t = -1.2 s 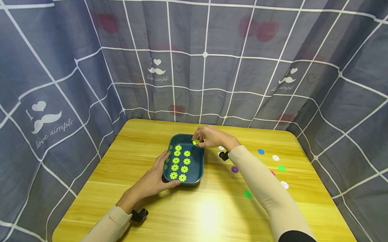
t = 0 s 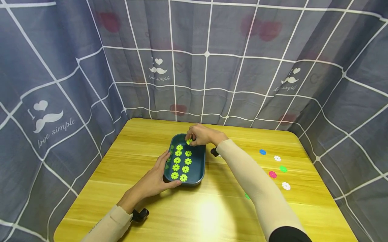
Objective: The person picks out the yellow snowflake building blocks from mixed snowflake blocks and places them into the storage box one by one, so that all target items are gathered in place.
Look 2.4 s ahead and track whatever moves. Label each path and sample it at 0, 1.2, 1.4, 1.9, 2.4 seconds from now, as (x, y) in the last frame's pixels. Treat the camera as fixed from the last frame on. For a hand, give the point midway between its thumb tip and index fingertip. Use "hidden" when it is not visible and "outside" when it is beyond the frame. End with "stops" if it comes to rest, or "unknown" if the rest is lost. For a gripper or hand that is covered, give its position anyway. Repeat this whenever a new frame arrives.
right hand: (186, 143) (186, 143) (187, 143) (192, 143) (204, 146)

